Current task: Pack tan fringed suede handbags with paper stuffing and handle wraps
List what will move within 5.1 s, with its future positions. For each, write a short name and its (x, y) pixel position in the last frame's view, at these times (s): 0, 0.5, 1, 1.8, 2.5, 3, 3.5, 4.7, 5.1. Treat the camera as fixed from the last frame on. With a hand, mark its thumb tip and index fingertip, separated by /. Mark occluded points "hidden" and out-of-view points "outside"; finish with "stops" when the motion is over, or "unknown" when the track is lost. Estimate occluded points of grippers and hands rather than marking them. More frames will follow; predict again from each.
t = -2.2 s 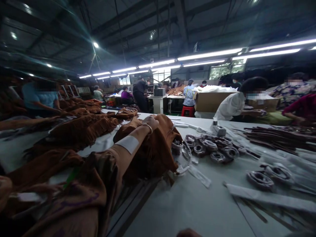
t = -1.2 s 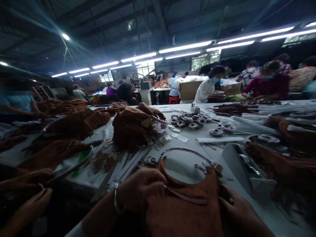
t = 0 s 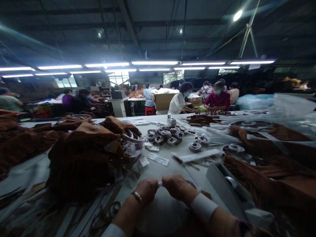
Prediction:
tan fringed suede handbag: (170, 233) (181, 227) (169, 236) outside outside (178, 235) outside outside outside
coiled strap in white wrap: hidden (170, 166) (167, 169) (156, 193) (156, 187) (158, 185) (158, 186) (152, 188) (151, 188)
brown paper strip: hidden hidden hidden (189, 166) (189, 166) (188, 164) (187, 165) (153, 181) (152, 174)
left hand: (157, 186)/(157, 188) (157, 189)/(155, 190) (157, 184)/(154, 189) (156, 192)/(153, 190) (157, 180)/(154, 183) (157, 181)/(154, 184) (156, 180)/(154, 183) (151, 174)/(152, 181) (151, 173)/(151, 181)
right hand: (165, 184)/(164, 186) (172, 175)/(171, 167) (171, 167)/(173, 168) (164, 187)/(165, 187) (159, 180)/(157, 178) (190, 166)/(193, 166) (190, 170)/(191, 174) (150, 181)/(153, 184) (154, 182)/(150, 184)

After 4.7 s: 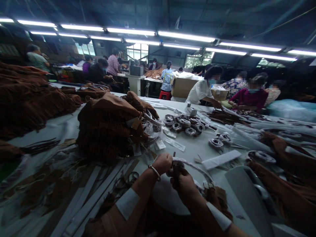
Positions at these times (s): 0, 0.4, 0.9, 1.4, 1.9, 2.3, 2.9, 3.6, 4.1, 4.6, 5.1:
tan fringed suede handbag: (173, 225) (176, 227) (179, 225) (181, 226) (181, 227) (180, 226) (182, 227) (179, 229) (188, 232) (198, 235) (190, 233)
coiled strap in white wrap: (171, 171) (174, 171) (178, 174) (179, 173) (179, 174) (179, 173) (181, 174) (178, 174) (183, 169) stops
brown paper strip: (175, 166) (176, 159) (177, 168) (178, 169) hidden hidden hidden hidden (182, 168) stops
left hand: (171, 158)/(171, 165) (173, 157)/(172, 165) (178, 165)/(177, 173) (179, 167)/(175, 174) (178, 170)/(175, 176) (180, 170)/(175, 177) (181, 173)/(175, 177) (179, 171)/(176, 176) (180, 171)/(174, 174) stops
right hand: (174, 166)/(173, 168) (179, 167)/(174, 168) (177, 162)/(176, 163) (178, 163)/(180, 167) (177, 164)/(182, 169) (177, 163)/(183, 167) (181, 169)/(183, 171) (183, 173)/(177, 169) (235, 185)/(232, 172) (308, 226)/(305, 235) outside

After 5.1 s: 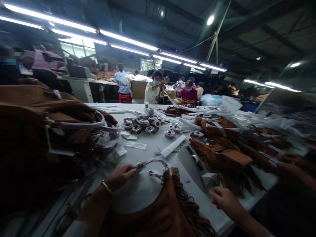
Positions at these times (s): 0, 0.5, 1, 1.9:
tan fringed suede handbag: (151, 221) (135, 232) (136, 231) (132, 232)
right hand: (207, 190)/(210, 198) (132, 168)/(135, 173) (134, 166)/(140, 172) (133, 168)/(136, 171)

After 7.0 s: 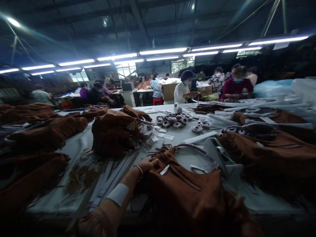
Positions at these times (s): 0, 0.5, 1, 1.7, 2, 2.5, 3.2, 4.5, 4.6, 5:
tan fringed suede handbag: (185, 192) (174, 184) (174, 186) (171, 188) (175, 188) (172, 185) (168, 169) (158, 173) (158, 172) (153, 167)
coiled strap in white wrap: (197, 130) (197, 130) (197, 130) (197, 130) (197, 130) (197, 130) (197, 130) (172, 153) (172, 153) (166, 152)
left hand: (160, 161)/(158, 167) (147, 174)/(144, 176) (161, 161)/(159, 159) (155, 149)/(153, 147) (151, 153)/(151, 153) (168, 144)/(167, 135) (164, 148)/(163, 150) (163, 149)/(160, 149) (163, 149)/(160, 149) (162, 144)/(160, 145)
right hand: (214, 198)/(212, 184) (205, 167)/(203, 166) (183, 193)/(179, 187) (179, 150)/(180, 150) (184, 146)/(184, 150) (178, 143)/(178, 146) (171, 148)/(171, 151) (163, 151)/(162, 150) (162, 150)/(161, 149) (164, 144)/(160, 139)

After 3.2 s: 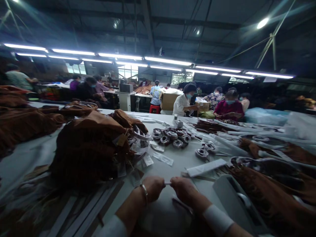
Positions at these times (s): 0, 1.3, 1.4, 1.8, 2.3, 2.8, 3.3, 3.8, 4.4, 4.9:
tan fringed suede handbag: (168, 230) outside outside (145, 232) (183, 212) (187, 207) (191, 227) (190, 222) (186, 219) (191, 209)
coiled strap in white wrap: (202, 154) (171, 188) (171, 188) (163, 185) (161, 188) (167, 190) stops
brown paper strip: hidden (198, 176) (198, 176) (198, 176) (198, 176) (193, 174) (188, 172) (191, 177) (179, 169) (165, 178)
left hand: (163, 186)/(162, 187) (163, 190)/(158, 187) (163, 189)/(158, 186) (161, 178)/(158, 178) (164, 176)/(159, 179) (166, 177)/(159, 180) (161, 169)/(159, 178) (161, 170)/(159, 178) (160, 168)/(160, 175) (166, 172)/(168, 169)
right hand: (173, 185)/(172, 189) (162, 192)/(160, 187) (162, 190)/(159, 185) (165, 181)/(160, 169) (161, 178)/(161, 179) (170, 165)/(169, 162) (196, 175)/(193, 178) (199, 178)/(199, 179) (174, 174)/(178, 181) (166, 185)/(168, 189)

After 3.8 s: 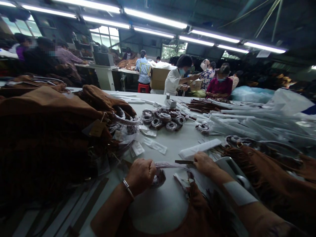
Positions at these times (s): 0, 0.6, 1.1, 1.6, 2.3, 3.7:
tan fringed suede handbag: (193, 225) (187, 223) (194, 211) (179, 227) (168, 233) (185, 217)
brown paper strip: (187, 162) (178, 164) (159, 175) (164, 200) (164, 200) (155, 200)
left hand: (153, 163)/(151, 173) (152, 162)/(153, 169) (160, 166)/(162, 161) (159, 170)/(160, 168) (159, 170)/(161, 168) (159, 170)/(159, 173)
right hand: (195, 163)/(195, 163) (172, 172)/(176, 177) (161, 184)/(164, 187) (150, 169)/(150, 170) (152, 171)/(150, 170) (159, 156)/(157, 157)

